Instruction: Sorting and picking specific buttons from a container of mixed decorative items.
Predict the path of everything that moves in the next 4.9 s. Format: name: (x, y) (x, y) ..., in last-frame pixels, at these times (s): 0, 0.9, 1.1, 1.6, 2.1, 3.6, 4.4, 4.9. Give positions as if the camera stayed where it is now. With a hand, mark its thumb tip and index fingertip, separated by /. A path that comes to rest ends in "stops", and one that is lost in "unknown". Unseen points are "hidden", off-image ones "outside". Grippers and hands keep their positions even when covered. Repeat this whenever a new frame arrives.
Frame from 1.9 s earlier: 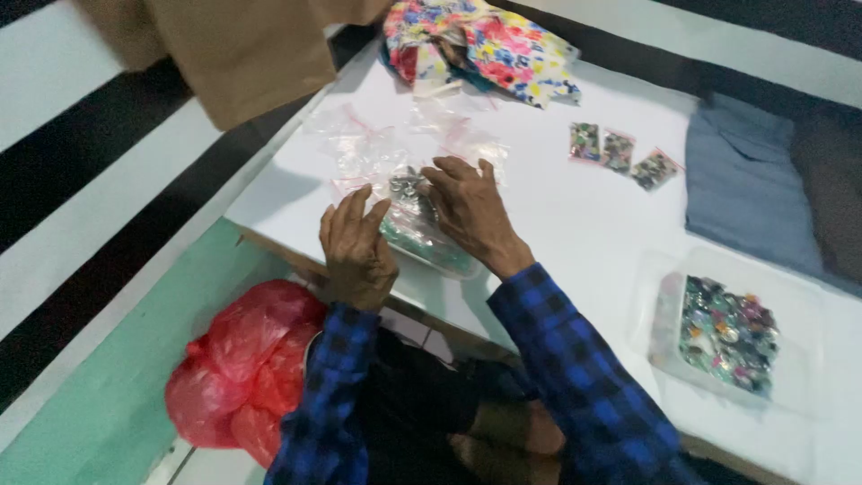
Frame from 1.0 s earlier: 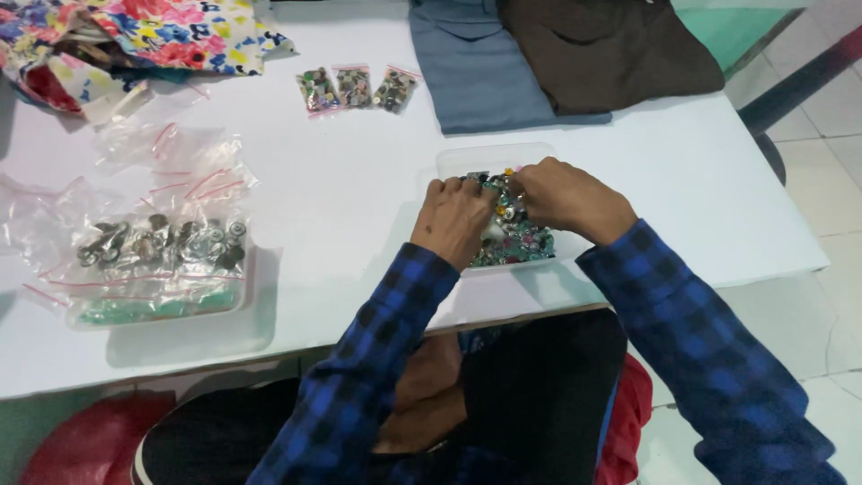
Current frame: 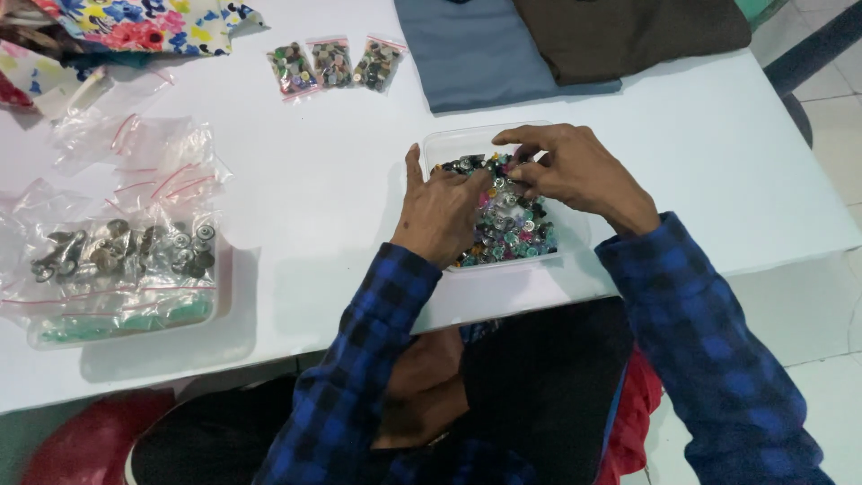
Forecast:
left hand: (464, 212)/(484, 197) (462, 203)/(475, 193) (455, 219)/(476, 195) (457, 213)/(478, 202) (462, 205)/(476, 200) (454, 214)/(471, 181) (460, 207)/(471, 185) (481, 209)/(478, 198)
right hand: (517, 177)/(495, 145) (516, 192)/(510, 176) (493, 211)/(476, 186) (527, 196)/(513, 193) (514, 191)/(508, 190) (515, 188)/(503, 190) (516, 186)/(507, 189) (491, 208)/(483, 203)

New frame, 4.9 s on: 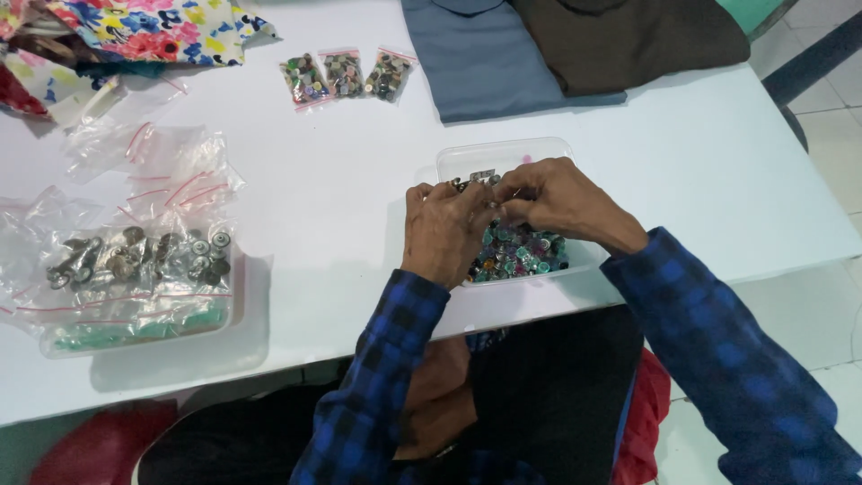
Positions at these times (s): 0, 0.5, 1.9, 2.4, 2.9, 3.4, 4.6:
left hand: (490, 213)/(488, 202) (486, 214)/(483, 208) (488, 214)/(489, 201) (486, 213)/(487, 205) (490, 210)/(491, 209) (489, 208)/(494, 203) (335, 272)/(335, 267)
right hand: (501, 212)/(492, 207) (515, 187)/(502, 185) (523, 181)/(509, 182) (531, 185)/(517, 187) (523, 195)/(511, 187) (515, 188)/(508, 184) (338, 269)/(334, 262)

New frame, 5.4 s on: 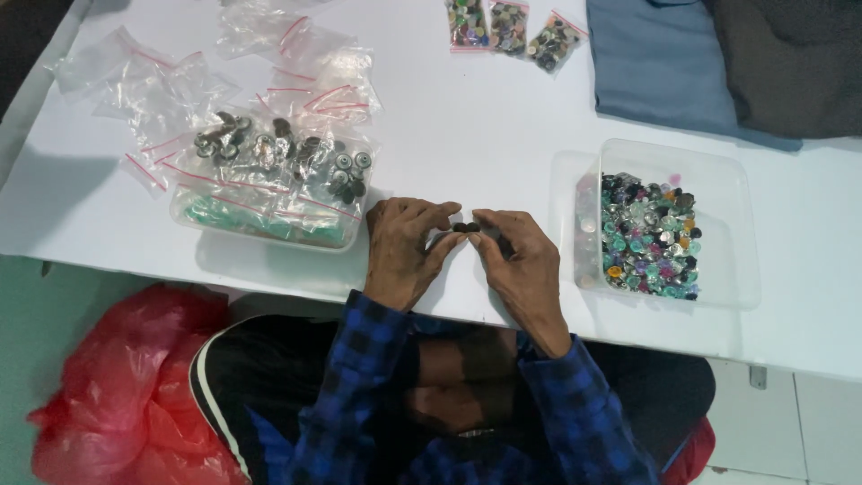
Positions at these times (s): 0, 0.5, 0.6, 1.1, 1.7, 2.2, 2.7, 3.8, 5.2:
left hand: (466, 231)/(453, 225) (492, 234)/(492, 210) (542, 243)/(547, 224) (646, 216)/(656, 213) (653, 222)/(680, 192) (663, 223)/(670, 214) (669, 217)/(673, 213) (676, 211)/(687, 202) (675, 257)/(683, 253)
right hand: (473, 233)/(474, 213) (543, 279)/(553, 256) (634, 257)/(640, 247) (679, 199)/(667, 197) (710, 195)/(690, 188) (704, 215)/(686, 208) (697, 228)/(676, 217) (698, 223)/(684, 215) (695, 262)/(699, 235)

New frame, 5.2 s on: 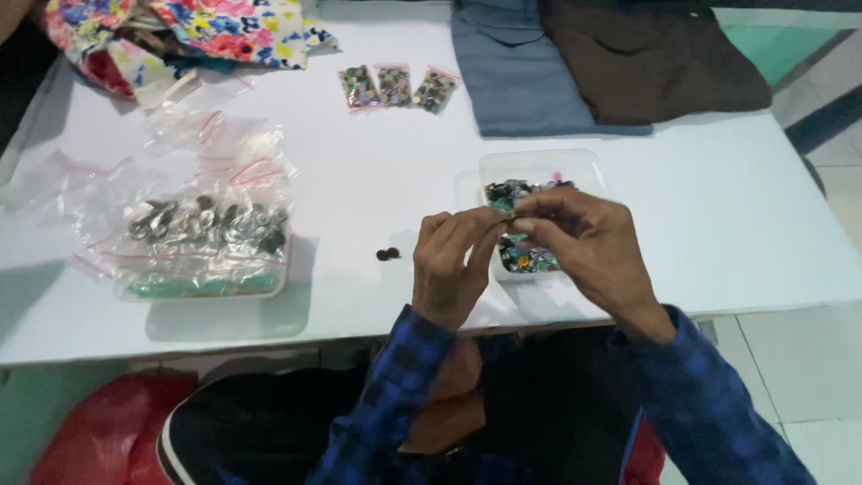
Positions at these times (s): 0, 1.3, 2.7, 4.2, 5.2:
dark round button: (504, 221) (372, 262) (371, 252) (384, 255) (384, 255)
dark round button: (513, 217) (392, 258) (396, 253) (403, 258) (403, 258)
left hand: (505, 225)/(505, 221) (376, 269)/(371, 253) (377, 261)/(372, 252) (514, 232)/(527, 225) (522, 241)/(532, 227)
right hand: (521, 226)/(518, 205) (388, 268)/(384, 248) (390, 259)/(391, 239) (581, 199)/(562, 195) (561, 220)/(552, 226)

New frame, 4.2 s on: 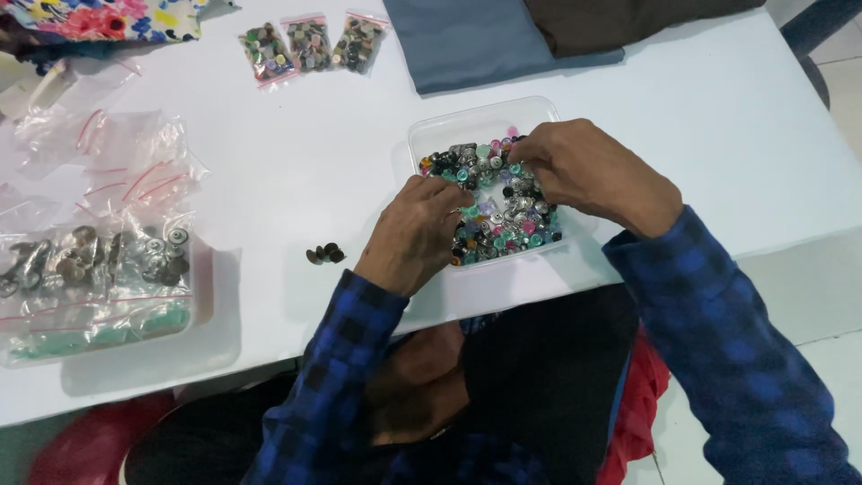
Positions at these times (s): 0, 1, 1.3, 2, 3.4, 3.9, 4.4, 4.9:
left hand: (456, 213)/(471, 203) (467, 222)/(477, 204) (479, 224)/(480, 190) (481, 221)/(487, 212) (476, 219)/(479, 212) (473, 221)/(479, 215) (474, 220)/(480, 213) (476, 208)/(477, 202)
right hand: (529, 164)/(509, 160) (507, 195)/(499, 200) (493, 197)/(477, 199) (500, 215)/(500, 210) (502, 171)/(473, 137) (522, 196)/(525, 192) (509, 162)/(492, 157) (522, 202)/(519, 194)

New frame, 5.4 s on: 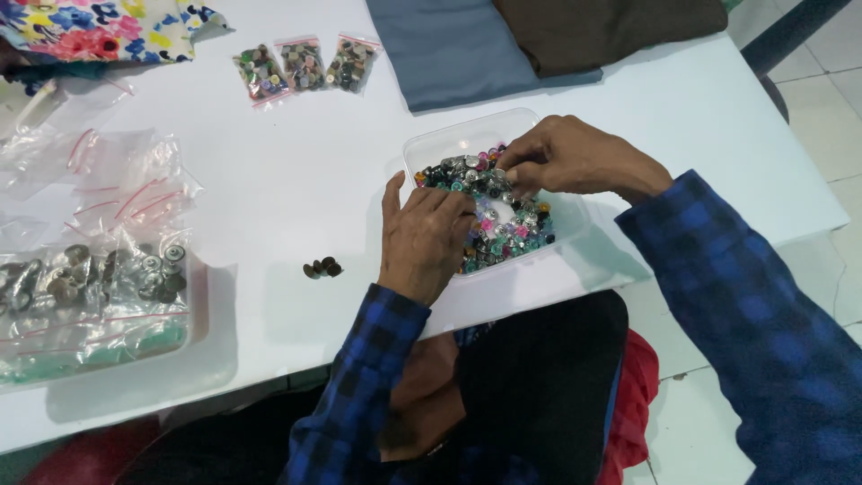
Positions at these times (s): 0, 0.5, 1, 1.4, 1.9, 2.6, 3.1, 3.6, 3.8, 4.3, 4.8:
right hand: (511, 177)/(494, 178) (528, 180)/(512, 169) (520, 165)/(504, 151) (550, 224)/(538, 223) (550, 188)/(534, 195) (523, 178)/(492, 178) (543, 215)/(525, 221) (524, 195)/(484, 187) (538, 141)/(525, 134) (515, 155)/(508, 156) (510, 145)/(502, 140)

